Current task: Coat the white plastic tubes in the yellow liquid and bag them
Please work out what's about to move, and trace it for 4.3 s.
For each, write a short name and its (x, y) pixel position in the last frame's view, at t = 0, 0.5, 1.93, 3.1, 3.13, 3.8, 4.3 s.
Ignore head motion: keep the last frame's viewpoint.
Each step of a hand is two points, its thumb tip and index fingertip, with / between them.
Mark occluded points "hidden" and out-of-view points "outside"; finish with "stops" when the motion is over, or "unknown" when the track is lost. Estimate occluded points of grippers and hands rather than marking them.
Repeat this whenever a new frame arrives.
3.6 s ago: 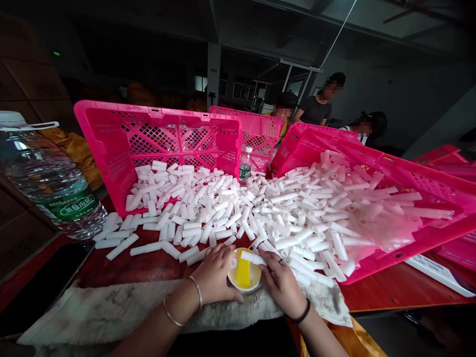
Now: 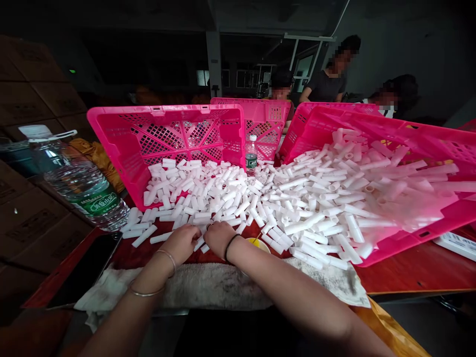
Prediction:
small white bowl with yellow sponge: (257, 247) (257, 247) (252, 256) stops
short white plastic tube: hidden (221, 241) (240, 249) hidden hidden hidden hidden
white plastic tube: (185, 236) (185, 236) (185, 236) (185, 236) (185, 236) (205, 237) (214, 243)
left hand: (193, 238)/(200, 240) (219, 243)/(226, 239) (252, 283)/(247, 243) (215, 271)/(228, 254) (203, 262)/(215, 248) (208, 242)/(210, 233) (202, 223)/(207, 217)
right hand: (208, 239)/(208, 239) (274, 256)/(265, 240) (272, 260)/(265, 254) (355, 326)/(351, 321) (347, 310)/(343, 303) (270, 255)/(259, 241) (271, 258)/(262, 248)

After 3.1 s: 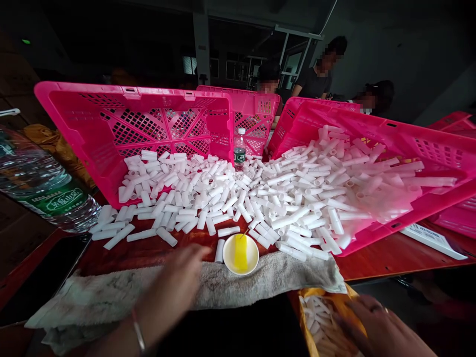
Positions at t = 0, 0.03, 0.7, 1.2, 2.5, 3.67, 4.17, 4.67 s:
white plastic tube: hidden hidden (247, 244) (249, 249) (250, 254) (266, 290) hidden hidden
short white plastic tube: hidden hidden hidden (189, 219) (230, 248) (257, 292) hidden hidden
white plastic tube: (167, 236) (167, 236) (188, 237) (197, 245) (197, 245) (197, 245) (197, 245) (209, 263)
left hand: (200, 272)/(214, 253) (187, 264)/(200, 247) (192, 242)/(194, 232) (187, 221)/(192, 215) (239, 281)/(234, 242) (258, 303)/(258, 298) (217, 276)/(222, 258) (193, 233)/(197, 230)
right hand: (336, 316)/(332, 310) (329, 300)/(325, 293) (257, 252)/(247, 238) (258, 254)/(249, 245) (257, 259)/(251, 240) (271, 284)/(264, 286) (278, 312)/(279, 301) (221, 267)/(218, 259)

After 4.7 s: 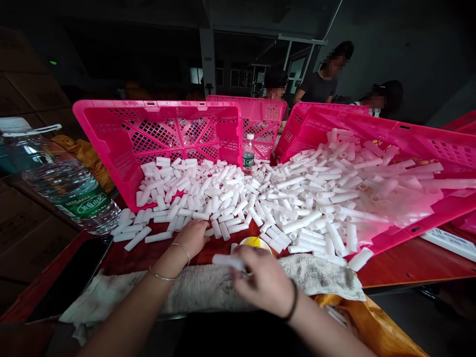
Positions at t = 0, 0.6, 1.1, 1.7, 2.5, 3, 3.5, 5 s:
small white bowl with yellow sponge: (254, 246) (256, 256) stops
white plastic tube: (229, 262) (263, 258) (264, 260) (264, 257) (300, 332) hidden hidden hidden
short white plastic tube: (208, 232) (241, 249) (240, 249) (240, 247) hidden hidden hidden hidden
white plastic tube: hidden hidden hidden hidden hidden hidden (264, 242) (267, 264)
short white plastic tube: hidden hidden hidden hidden hidden (200, 229) (212, 245) (243, 247)
left hand: (206, 236)/(210, 233) (253, 284)/(247, 242) (252, 282)/(247, 242) (251, 281)/(247, 243) (294, 348)/(289, 333) (201, 232)/(198, 232) (211, 249)/(214, 240) (254, 283)/(250, 240)
right hand: (237, 268)/(233, 261) (271, 265)/(263, 257) (272, 266)/(267, 258) (277, 269)/(269, 263) (295, 312)/(301, 336) (289, 228)/(286, 230) (275, 251)/(266, 239) (281, 275)/(271, 271)

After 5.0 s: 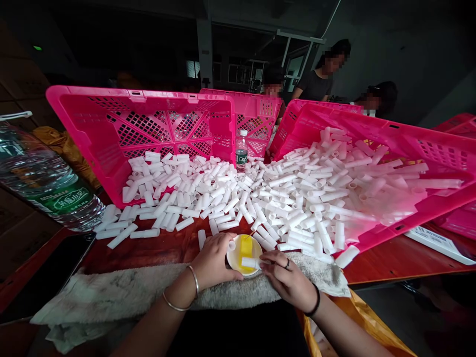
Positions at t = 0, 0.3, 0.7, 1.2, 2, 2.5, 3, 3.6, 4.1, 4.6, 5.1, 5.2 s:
white plastic tube: (254, 263) (257, 257) (267, 296) hidden hidden hidden hidden hidden hidden hidden hidden hidden
short white plastic tube: (231, 245) (233, 253) (256, 300) hidden hidden hidden hidden hidden hidden hidden hidden hidden
white plastic tube: hidden hidden hidden hidden (267, 251) (251, 247) (253, 255) (253, 263) (267, 287) hidden hidden hidden
short white plastic tube: (202, 239) (202, 239) (202, 239) (204, 242) (207, 247) (230, 246) (230, 245) (229, 244) (262, 287) hidden hidden hidden
white plastic tube: hidden hidden hidden hidden hidden hidden hidden hidden hidden hidden (274, 246) (264, 248)
short white plastic tube: (184, 223) (184, 223) (184, 223) (184, 223) (184, 223) (184, 223) (184, 223) (184, 223) (184, 223) (185, 229) (186, 235) (190, 243)
left hand: (241, 281)/(238, 239) (231, 258)/(236, 248) (264, 304)/(264, 308) (203, 254)/(216, 241) (205, 253)/(209, 247) (242, 283)/(238, 240) (241, 281)/(237, 239) (239, 274)/(234, 242) (259, 294)/(258, 291) (200, 234)/(204, 223) (188, 239)/(192, 225) (193, 247)/(197, 231)
right hand: (268, 273)/(258, 269) (267, 261)/(262, 252) (272, 282)/(274, 298) (334, 298)/(331, 298) (267, 254)/(264, 247) (259, 254)/(249, 248) (259, 260)/(253, 251) (267, 273)/(260, 273) (271, 274)/(273, 290) (331, 294)/(329, 299) (282, 252)/(274, 244) (273, 255)/(260, 241)

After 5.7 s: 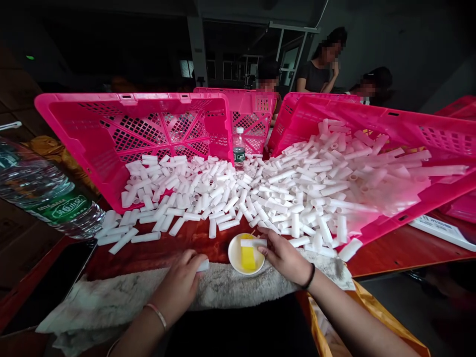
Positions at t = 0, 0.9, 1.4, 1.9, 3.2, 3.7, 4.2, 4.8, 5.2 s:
white plastic tube: (254, 243) (256, 258) (259, 265) hidden hidden hidden hidden hidden hidden
short white plastic tube: (202, 265) (211, 258) (243, 266) hidden hidden hidden hidden hidden hidden
white plastic tube: hidden hidden hidden hidden (256, 244) (259, 254) (264, 260) (272, 292) hidden
short white plastic tube: hidden hidden hidden hidden (189, 248) (200, 252) (222, 260) (261, 298) hidden
short white plastic tube: hidden hidden hidden hidden (167, 256) (167, 256) (167, 256) (167, 256) (179, 235)
left hand: (198, 268)/(209, 261) (213, 264)/(216, 250) (237, 271)/(245, 258) (238, 276)/(237, 252) (189, 253)/(190, 241) (200, 258)/(201, 244) (222, 267)/(225, 252) (269, 303)/(270, 303) (188, 238)/(193, 227)
right hand: (261, 247)/(254, 236) (268, 264)/(259, 261) (266, 262)/(264, 266) (321, 298)/(329, 315) (267, 248)/(257, 245) (267, 261)/(258, 252) (277, 267)/(271, 262) (273, 276)/(274, 294) (309, 268)/(300, 265)

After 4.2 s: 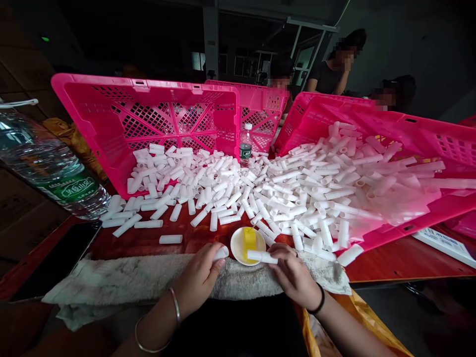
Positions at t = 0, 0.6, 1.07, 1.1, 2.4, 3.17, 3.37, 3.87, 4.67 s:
white plastic tube: (263, 257) (269, 288) hidden hidden hidden hidden hidden hidden hidden
short white plastic tube: (221, 253) (258, 292) hidden hidden hidden hidden hidden hidden hidden
white plastic tube: hidden hidden hidden hidden (259, 245) (260, 255) (264, 263) hidden hidden
short white plastic tube: (170, 239) (170, 239) (182, 224) (182, 223) (210, 251) (238, 256) (251, 263) hidden hidden
left hand: (221, 259)/(224, 245) (265, 297)/(266, 298) (189, 229)/(195, 219) (184, 226)/(190, 219) (207, 257)/(213, 243) (235, 263)/(241, 248) (243, 269)/(252, 257) (220, 266)/(224, 246) (202, 221)/(205, 215)
right hand: (275, 264)/(270, 259) (272, 271)/(271, 290) (307, 269)/(298, 265) (299, 260)/(290, 257) (266, 250)/(259, 240) (271, 256)/(266, 251) (268, 254)/(270, 268) unknown

